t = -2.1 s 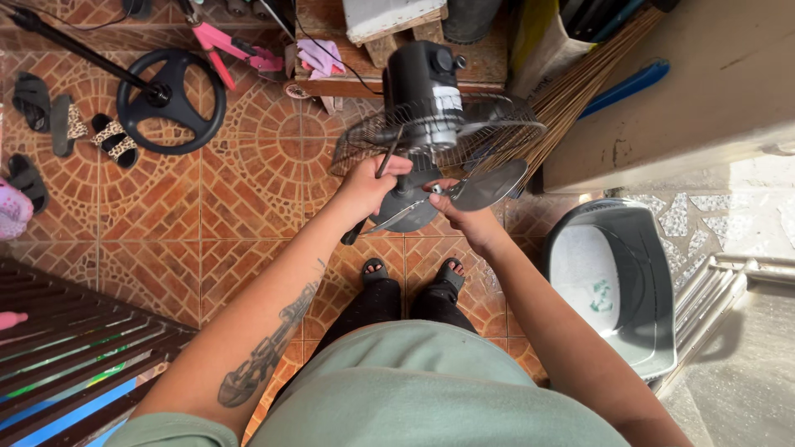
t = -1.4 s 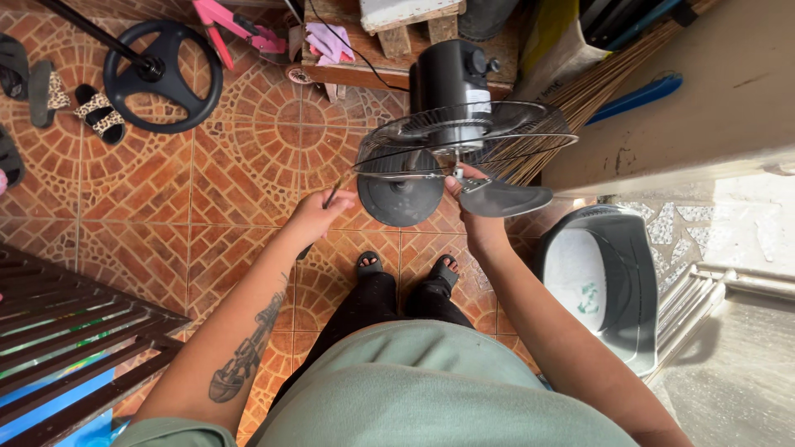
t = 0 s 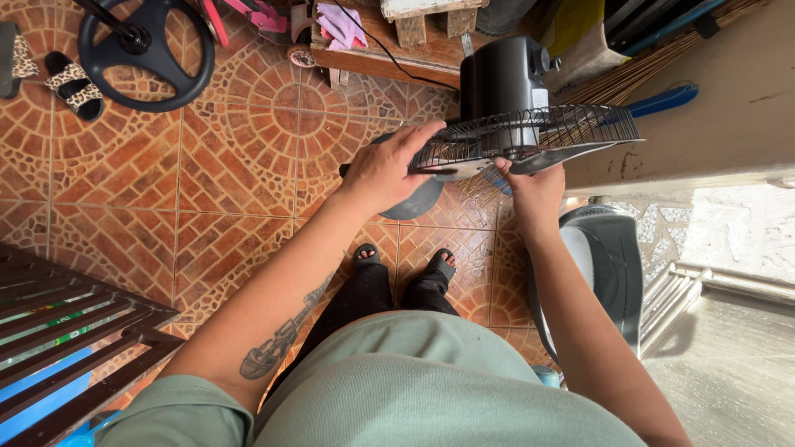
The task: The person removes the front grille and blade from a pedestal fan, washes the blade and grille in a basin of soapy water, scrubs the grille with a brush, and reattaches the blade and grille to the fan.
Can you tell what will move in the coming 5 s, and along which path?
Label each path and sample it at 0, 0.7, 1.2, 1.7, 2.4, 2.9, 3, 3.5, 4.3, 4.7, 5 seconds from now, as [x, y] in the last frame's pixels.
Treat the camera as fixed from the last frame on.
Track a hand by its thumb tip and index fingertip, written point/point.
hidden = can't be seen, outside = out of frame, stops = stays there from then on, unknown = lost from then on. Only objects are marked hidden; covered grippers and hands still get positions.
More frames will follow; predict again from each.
black-handled knife: [395, 171] [385, 179] [387, 184] [388, 182] [400, 179] [404, 178] stops
left hand: [433, 174]/[438, 120] [422, 192]/[429, 124] [423, 192]/[418, 126] [430, 182]/[411, 117] [448, 172]/[428, 111] [452, 173]/[434, 113] [453, 175]/[436, 113] [455, 178]/[438, 116] [458, 181]/[442, 121] stops
right hand: [497, 160]/[517, 159] [498, 166]/[500, 173] [526, 190]/[524, 190] [499, 178]/[509, 181] [527, 156]/[531, 145] [509, 158]/[521, 150] [509, 158]/[527, 148] [511, 157]/[530, 153] [521, 153]/[531, 147] [521, 145]/[535, 145] [518, 153]/[524, 150]

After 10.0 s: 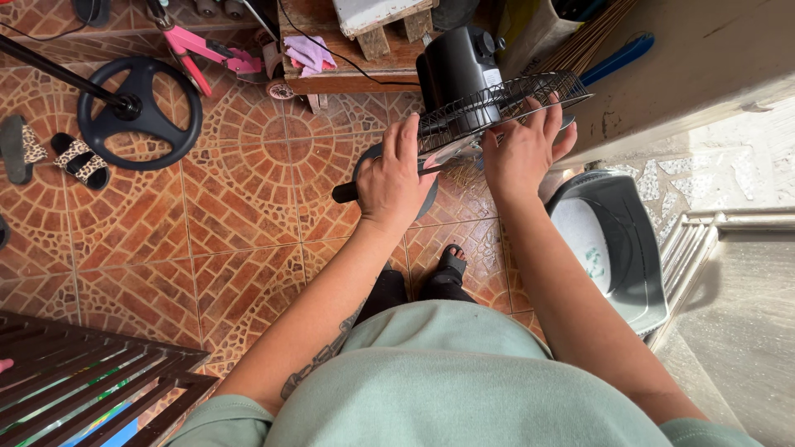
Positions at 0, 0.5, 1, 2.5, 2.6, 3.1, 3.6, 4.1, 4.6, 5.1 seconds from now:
grey metal fan blade: [478, 142] [481, 138] [481, 138] [468, 134] [469, 133] [467, 129] stops
black-handled knife: [389, 180] [382, 184] [424, 203] [567, 124] [564, 124] [561, 121] [559, 119] [556, 114] [553, 110] [553, 107]
left hand: [433, 164]/[410, 114] [435, 174]/[400, 112] [425, 174]/[441, 182] [461, 161]/[446, 146] [460, 161]/[447, 146] [460, 157]/[447, 142] stops
right hand: [486, 138]/[493, 134] [470, 209]/[469, 197] [450, 249]/[437, 214] [606, 135]/[603, 109] [604, 137]/[602, 111] [597, 131]/[598, 104] [594, 128]/[594, 101] [590, 120]/[584, 98] [586, 123]/[584, 86] [587, 123]/[584, 85]

